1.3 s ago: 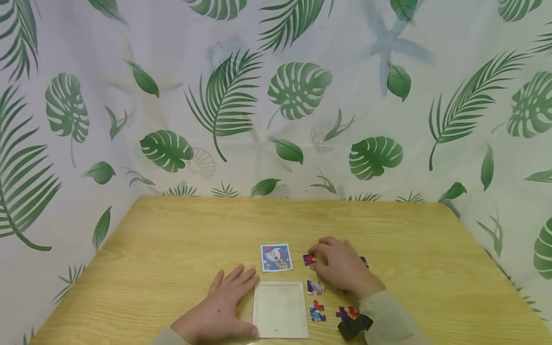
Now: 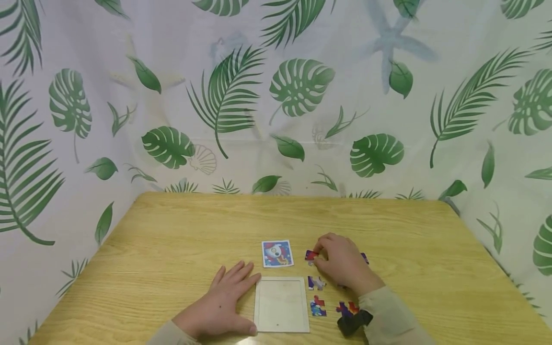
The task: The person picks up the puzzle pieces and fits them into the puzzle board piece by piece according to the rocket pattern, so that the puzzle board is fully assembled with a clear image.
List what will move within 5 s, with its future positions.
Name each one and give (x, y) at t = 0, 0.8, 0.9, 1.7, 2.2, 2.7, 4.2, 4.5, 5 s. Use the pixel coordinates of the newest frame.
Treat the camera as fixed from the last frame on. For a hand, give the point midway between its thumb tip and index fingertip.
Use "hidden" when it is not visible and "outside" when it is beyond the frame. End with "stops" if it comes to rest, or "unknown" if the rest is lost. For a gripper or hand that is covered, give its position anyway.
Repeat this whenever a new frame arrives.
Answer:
red and purple corner puzzle piece: (311, 257) (308, 257) (304, 257) (275, 285) (269, 286) stops
right hand: (320, 249) (317, 251) (314, 252) (287, 275) (282, 278) (279, 278) (314, 252) (334, 245) (344, 250)

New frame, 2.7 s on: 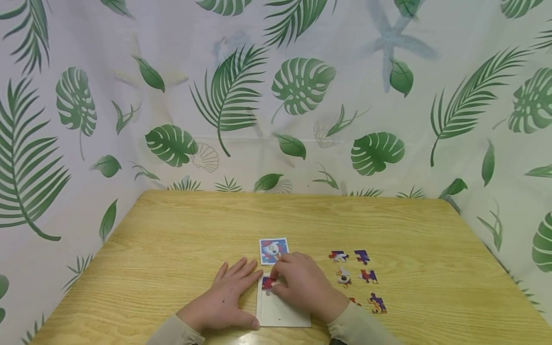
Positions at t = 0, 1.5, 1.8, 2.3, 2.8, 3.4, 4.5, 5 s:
purple and white puzzle piece with red tab: (339, 256) (339, 256) (339, 256) (339, 256) (340, 257) (340, 256) (325, 257) (307, 268)
right hand: (280, 275) (315, 249) (335, 242) (345, 247) (345, 249) (346, 250) (332, 250) (315, 261)

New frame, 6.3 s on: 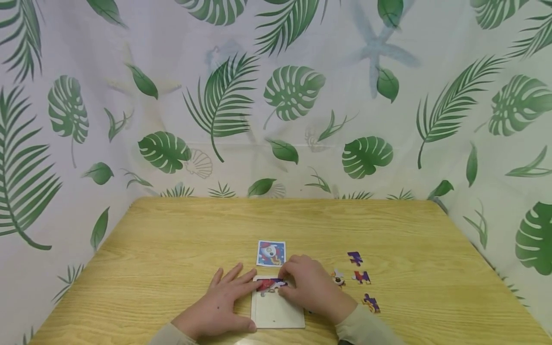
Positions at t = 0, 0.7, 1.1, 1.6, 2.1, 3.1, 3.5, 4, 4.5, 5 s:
right hand: (287, 275) (287, 276) (287, 277) (288, 276) (317, 255) (358, 246) stops

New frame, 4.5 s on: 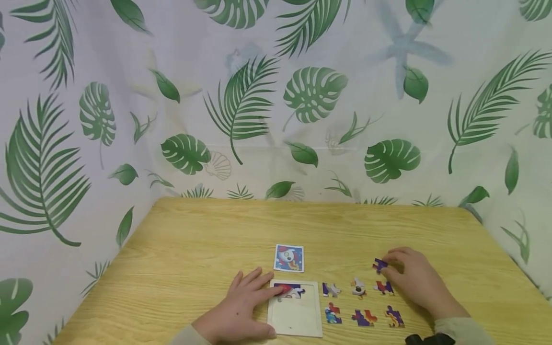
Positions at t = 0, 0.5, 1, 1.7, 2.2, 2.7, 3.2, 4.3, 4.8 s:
dark purple corner puzzle piece: (380, 265) (377, 264) (350, 270) (316, 285) (308, 290) stops
right hand: (379, 258) (377, 256) (353, 263) (323, 277) (317, 282) (316, 281) (315, 281) (331, 274) (337, 278)

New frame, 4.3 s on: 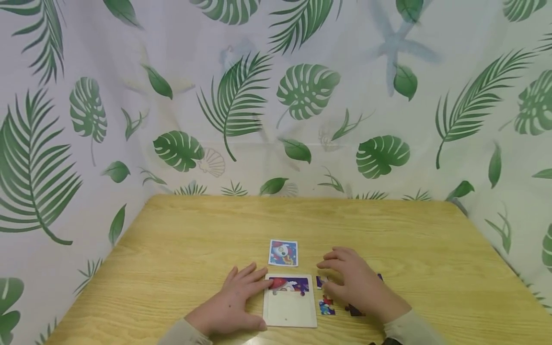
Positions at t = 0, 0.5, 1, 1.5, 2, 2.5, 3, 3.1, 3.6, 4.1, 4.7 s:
white puzzle piece with purple edge: (322, 282) (322, 282) (323, 283) (323, 283) (325, 282) (302, 285) (275, 296) stops
right hand: (324, 267) (330, 271) (330, 274) (331, 275) (332, 275) (312, 279) (287, 286) (287, 286) (288, 286) (293, 289) (292, 290)

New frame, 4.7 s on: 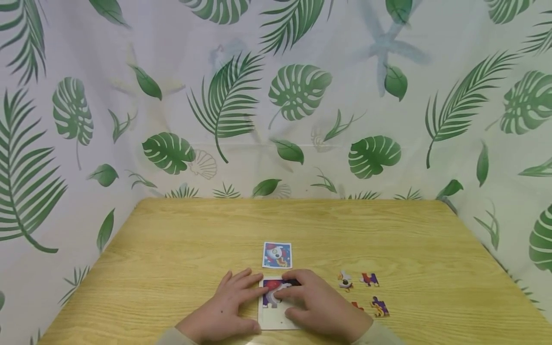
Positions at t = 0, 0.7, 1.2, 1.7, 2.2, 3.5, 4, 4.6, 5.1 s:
white puzzle piece with black spot: (345, 280) (345, 280) (345, 280) (345, 280) (345, 280) (345, 280) (345, 281) (343, 280) (322, 285)
right hand: (286, 292) (287, 290) (293, 279) (333, 258) (351, 267) (349, 273) (348, 273) (346, 272) (327, 276)

